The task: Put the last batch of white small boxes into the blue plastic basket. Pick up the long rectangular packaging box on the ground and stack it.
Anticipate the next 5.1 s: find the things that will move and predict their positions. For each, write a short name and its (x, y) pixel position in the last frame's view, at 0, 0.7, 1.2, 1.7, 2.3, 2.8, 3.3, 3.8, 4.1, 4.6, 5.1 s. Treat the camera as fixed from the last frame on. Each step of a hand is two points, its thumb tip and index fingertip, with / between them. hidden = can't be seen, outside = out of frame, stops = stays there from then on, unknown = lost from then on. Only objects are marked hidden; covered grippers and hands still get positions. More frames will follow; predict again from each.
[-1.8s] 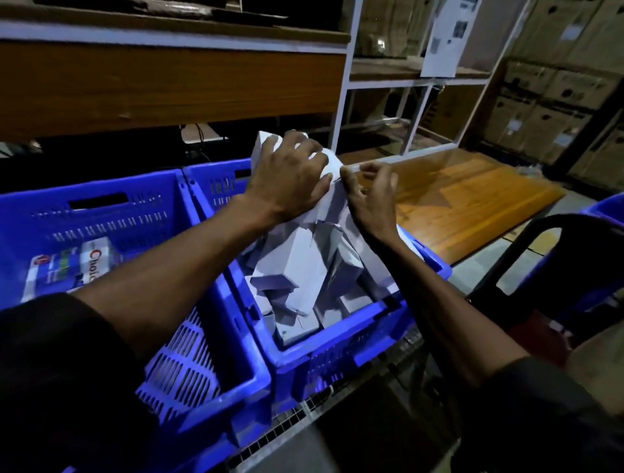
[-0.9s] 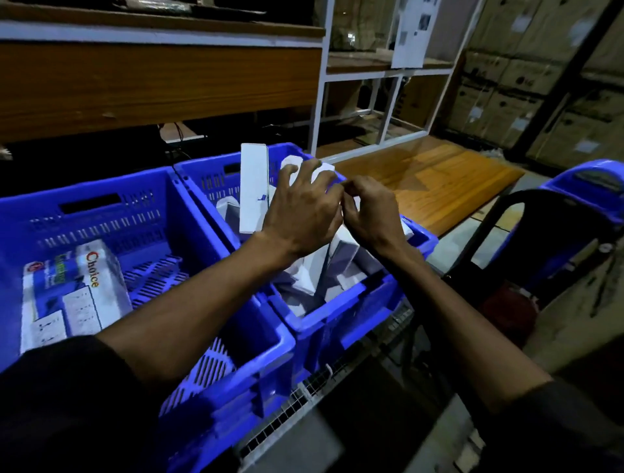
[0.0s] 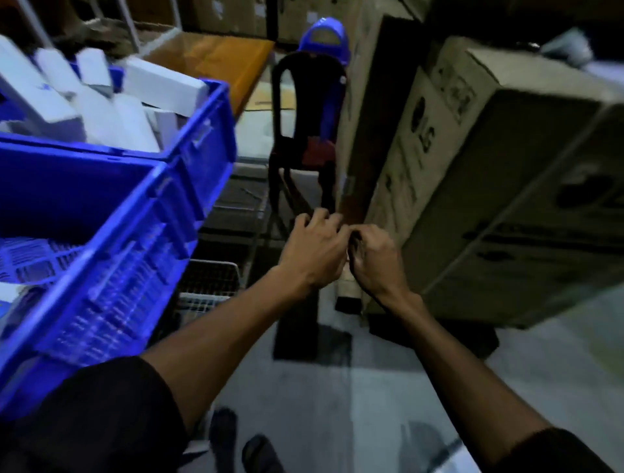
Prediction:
left hand: (341, 250)/(342, 232) outside outside outside outside outside outside/(453, 470) outside/(453, 470) outside/(453, 472) outside outside
right hand: (353, 240)/(349, 230) outside outside outside outside outside outside outside outside outside outside

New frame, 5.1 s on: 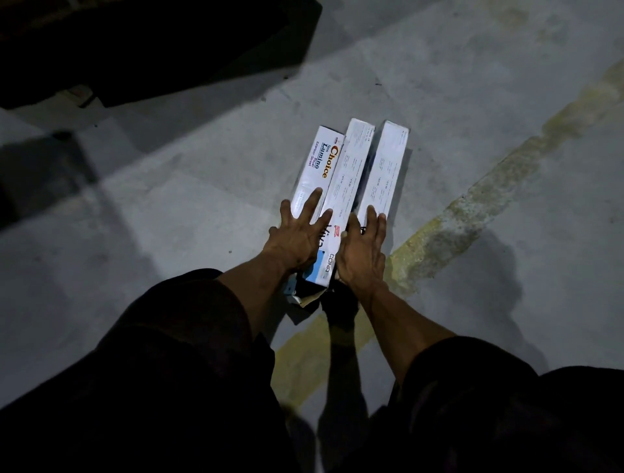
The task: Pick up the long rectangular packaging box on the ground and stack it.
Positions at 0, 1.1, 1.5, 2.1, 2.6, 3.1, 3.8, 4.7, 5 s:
long Choice Lumino box: (315, 185) (314, 184) (313, 183) (314, 184) (301, 164) (303, 182) (305, 159) hidden hidden
long white and blue Viva box: (339, 200) (341, 201) (339, 200) (340, 200) (328, 181) (330, 197) (332, 181) outside hidden
long white and blue Viva box: (377, 195) (374, 196) (371, 195) (371, 195) (360, 177) (362, 193) (367, 177) hidden hidden
left hand: (307, 254)/(326, 209) (312, 245)/(330, 212) (311, 244)/(326, 212) (314, 244)/(328, 216) (307, 227)/(315, 192) (314, 249)/(319, 207) (319, 231)/(323, 194) unknown
right hand: (343, 239)/(356, 213) (346, 235)/(347, 210) (344, 235)/(345, 210) (344, 237)/(343, 214) (340, 217)/(335, 193) (339, 234)/(338, 212) (344, 226)/(334, 204) outside unknown

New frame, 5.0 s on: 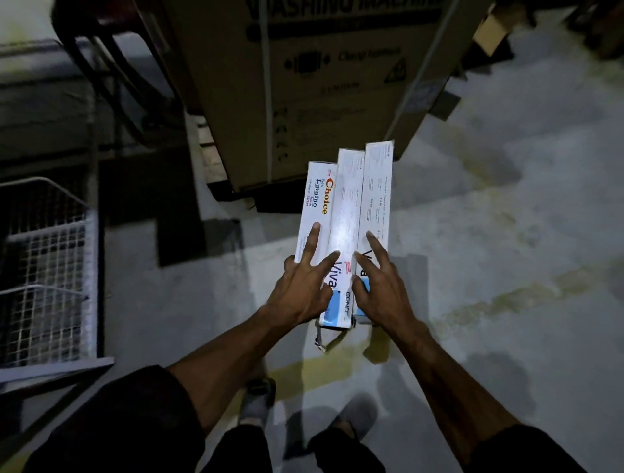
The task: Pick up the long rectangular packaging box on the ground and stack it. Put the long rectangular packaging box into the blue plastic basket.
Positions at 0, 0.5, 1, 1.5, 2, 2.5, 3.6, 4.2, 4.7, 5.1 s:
long Choice Lumino box: (316, 218) (218, 142) outside outside outside hidden hidden hidden hidden hidden
long white and blue Viva box: (343, 234) (276, 162) (129, 128) outside outside outside outside outside stops
long white and blue Viva box: (374, 227) (319, 140) (173, 85) outside outside outside outside outside stops
left hand: (332, 285)/(340, 251) (265, 247)/(273, 191) (121, 222)/(99, 148) outside outside unknown
right hand: (353, 279)/(354, 257) (300, 228)/(296, 194) (165, 187)/(147, 153) outside outside outside unknown

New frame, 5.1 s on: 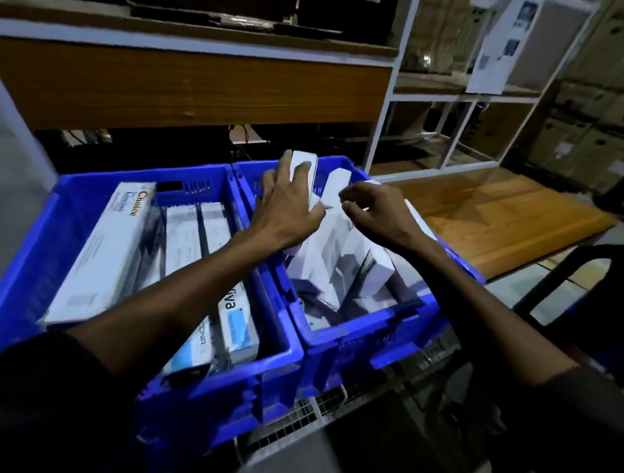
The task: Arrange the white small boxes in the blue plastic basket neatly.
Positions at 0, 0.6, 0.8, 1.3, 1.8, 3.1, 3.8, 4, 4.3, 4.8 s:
small white box with blue mark: (302, 185) (309, 215) (311, 217) (323, 219) (327, 246) (339, 236) stops
pair of small white boxes: hidden (340, 199) (340, 199) (340, 199) (328, 210) (318, 212) (314, 196) (310, 191) (298, 185) (267, 173)
small plain white box: (359, 203) (357, 208) (363, 201) (381, 210) (377, 243) stops
left hand: (320, 204)/(304, 161) (334, 168)/(313, 157) (340, 150)/(330, 177) (338, 151)/(346, 185) (329, 187)/(339, 202) (316, 186)/(311, 198) (320, 184)/(302, 175) (296, 166)/(295, 170) (302, 163)/(313, 176) (255, 149)/(278, 159)
right hand: (350, 203)/(342, 197) (341, 180)/(350, 182) (357, 161)/(361, 183) (361, 191)/(355, 197) (347, 181)/(350, 200) (334, 206)/(335, 199) (333, 187)/(337, 173) (329, 182)/(332, 170) (326, 173)/(316, 173) (290, 196)/(287, 195)

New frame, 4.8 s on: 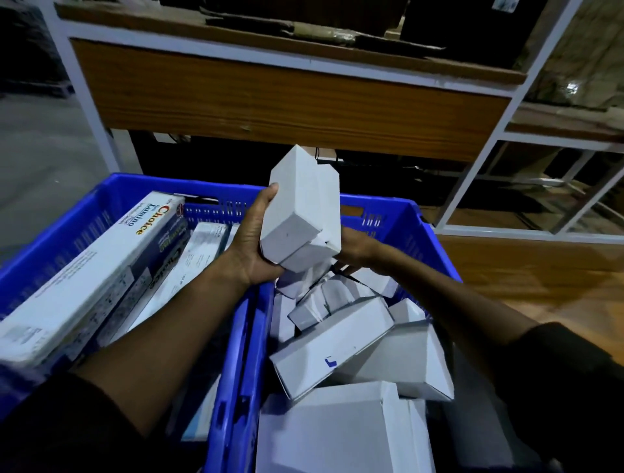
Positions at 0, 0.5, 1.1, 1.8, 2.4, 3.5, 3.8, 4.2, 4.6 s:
pair of small white boxes: (301, 211) (304, 215) (314, 216) (303, 200) (305, 203) (308, 204) (308, 203) (307, 201) (302, 198)
small white box with blue logo: hidden hidden (335, 264) (344, 228) (344, 230) (347, 233) (346, 232) (345, 229) (341, 226)
slim small white box: hidden hidden hidden hidden (312, 312) (322, 311) (327, 280) (333, 283) (334, 276)
left hand: (280, 187)/(309, 202) (280, 191)/(306, 204) (290, 191)/(319, 207) (271, 185)/(306, 194) (268, 185)/(302, 193) (275, 187)/(304, 195) (273, 185)/(304, 195) (270, 185)/(302, 191) (268, 184)/(299, 191)
right hand: (319, 246)/(320, 241) (305, 258)/(319, 243) (348, 230)/(338, 228) (341, 252)/(332, 254) (317, 288)/(331, 286) (323, 278)/(333, 272) (337, 241)/(340, 241) (343, 284)/(352, 275) (314, 265)/(332, 254)

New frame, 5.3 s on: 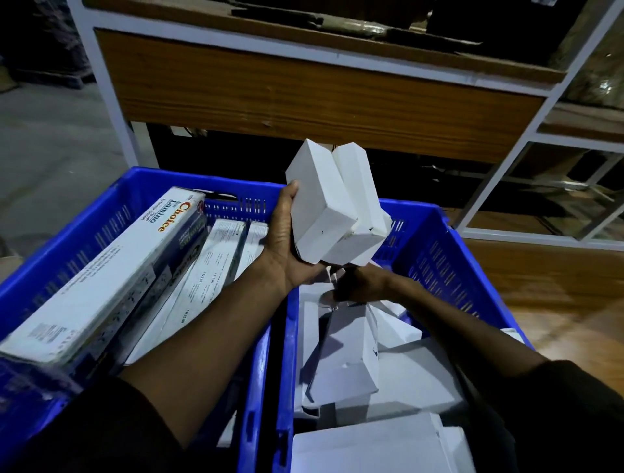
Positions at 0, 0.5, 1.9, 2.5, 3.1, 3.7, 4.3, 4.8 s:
pair of small white boxes: (334, 203) (342, 217) (328, 203) (329, 211) (335, 214) (345, 225) (346, 228) (345, 223)
small white box with blue logo: (375, 237) (369, 262) (338, 271) (337, 272) (323, 287) hidden hidden hidden
left hand: (301, 186)/(332, 195) (318, 191)/(342, 204) (297, 187)/(330, 193) (299, 189)/(330, 199) (307, 191)/(335, 201) (327, 199)/(347, 212) stops
right hand: (327, 296)/(328, 286) (383, 197)/(353, 218) (347, 273)/(342, 237) (341, 247)/(347, 256) (328, 267)/(338, 265) (368, 268)/(365, 257) (358, 303)/(360, 306) (375, 246)/(381, 261)

